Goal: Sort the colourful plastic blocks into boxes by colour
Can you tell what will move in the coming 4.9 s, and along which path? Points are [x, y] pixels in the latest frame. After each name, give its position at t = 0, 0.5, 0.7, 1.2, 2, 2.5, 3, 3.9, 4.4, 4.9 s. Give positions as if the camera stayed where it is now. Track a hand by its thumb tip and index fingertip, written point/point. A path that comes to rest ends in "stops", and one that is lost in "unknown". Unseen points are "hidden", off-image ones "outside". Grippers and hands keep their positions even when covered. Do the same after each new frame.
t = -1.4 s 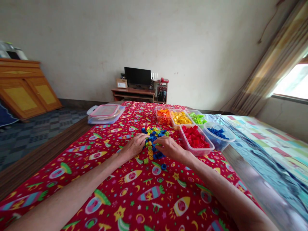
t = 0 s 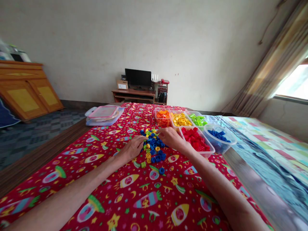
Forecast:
blue plastic block: hidden hidden hidden hidden hidden [162, 141] [183, 121] hidden hidden hidden
right hand: [161, 134]/[157, 136] [161, 143]/[158, 139] [161, 145]/[156, 141] [177, 126]/[174, 125] [196, 120]/[193, 122] [166, 144]/[160, 141] [182, 124]/[179, 124] [184, 126]/[181, 127] [157, 150]/[158, 150] unknown

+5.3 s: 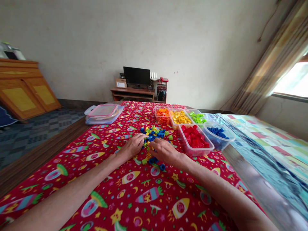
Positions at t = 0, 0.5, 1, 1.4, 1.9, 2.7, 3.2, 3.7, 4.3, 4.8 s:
yellow plastic block: [152, 148] [173, 121] hidden hidden hidden hidden hidden hidden hidden hidden
right hand: [151, 151]/[152, 151] [172, 120]/[171, 120] [171, 119]/[170, 123] [158, 139]/[155, 137] [162, 137]/[154, 137] [207, 114]/[205, 110] [208, 110]/[204, 109] [165, 132]/[160, 132] [164, 140]/[159, 139] [158, 140]/[157, 138]

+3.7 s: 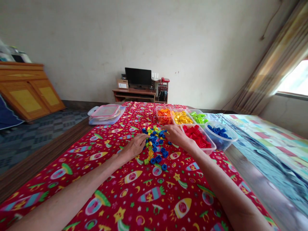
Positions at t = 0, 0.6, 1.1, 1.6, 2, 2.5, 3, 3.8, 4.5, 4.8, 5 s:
blue plastic block: hidden [163, 133] [161, 136] [163, 135] [173, 125] [214, 115] hidden hidden hidden hidden hidden
right hand: [167, 133]/[161, 132] [165, 140]/[160, 139] [159, 141]/[159, 138] [159, 139]/[161, 135] [170, 127]/[169, 126] [209, 115]/[208, 115] [213, 110]/[212, 112] [174, 136]/[169, 137] [171, 133]/[171, 136] [188, 113]/[186, 114] [196, 108]/[197, 106]

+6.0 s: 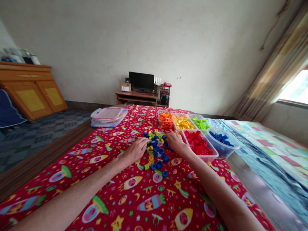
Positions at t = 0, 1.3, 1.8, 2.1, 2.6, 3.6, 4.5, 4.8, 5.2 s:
blue plastic block: hidden hidden hidden hidden hidden [169, 148] [169, 148] [167, 146] [177, 129]
right hand: [170, 139]/[167, 139] [204, 116]/[201, 114] [169, 127]/[166, 129] [162, 140]/[159, 137] [165, 141]/[162, 139] [209, 121]/[207, 119] [172, 138]/[168, 138] [170, 146]/[166, 144] [180, 130]/[177, 130]

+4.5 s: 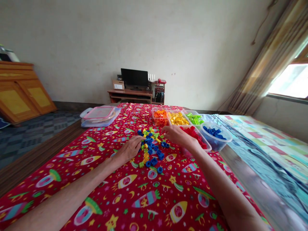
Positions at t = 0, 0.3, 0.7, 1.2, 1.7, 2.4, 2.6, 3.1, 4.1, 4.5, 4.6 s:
blue plastic block: [163, 144] [162, 143] [171, 126] hidden hidden hidden hidden hidden hidden hidden hidden
left hand: [141, 142]/[147, 140] [141, 142]/[147, 140] [142, 142]/[147, 140] [141, 142]/[147, 140] [142, 142]/[147, 140] [142, 142]/[147, 141] [141, 142]/[147, 141] [142, 142]/[147, 141] [142, 142]/[148, 140] [143, 140]/[148, 138] [149, 146]/[155, 141]
right hand: [166, 135]/[163, 135] [164, 143]/[161, 141] [174, 127]/[171, 127] [208, 120]/[206, 120] [164, 140]/[163, 142] [155, 151]/[155, 147] [154, 152]/[154, 148] [159, 149]/[159, 148] [210, 118]/[210, 118] [203, 113]/[201, 117] [199, 114]/[197, 117]

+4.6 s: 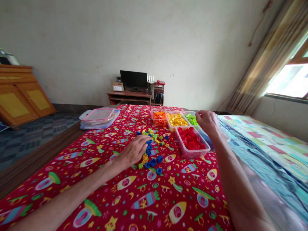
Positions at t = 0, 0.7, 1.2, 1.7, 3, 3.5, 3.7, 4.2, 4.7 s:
pile of mixed plastic blocks: [152, 149] [149, 141] [146, 143] [147, 148] [148, 143] [152, 145] [152, 145] [153, 151] [151, 152]
left hand: [148, 147]/[154, 142] [147, 150]/[154, 144] [137, 136]/[139, 130] [158, 129]/[161, 133] [135, 143]/[134, 133] [145, 127]/[146, 123] [153, 129]/[155, 128] [146, 132]/[154, 135] [143, 130]/[149, 134]
right hand: [197, 114]/[195, 118] [167, 130]/[167, 134] [158, 138]/[160, 132] [162, 134]/[160, 132] [161, 136]/[157, 135] [166, 131]/[158, 132] [165, 131]/[159, 132] [165, 131]/[160, 131] [155, 144]/[151, 142]

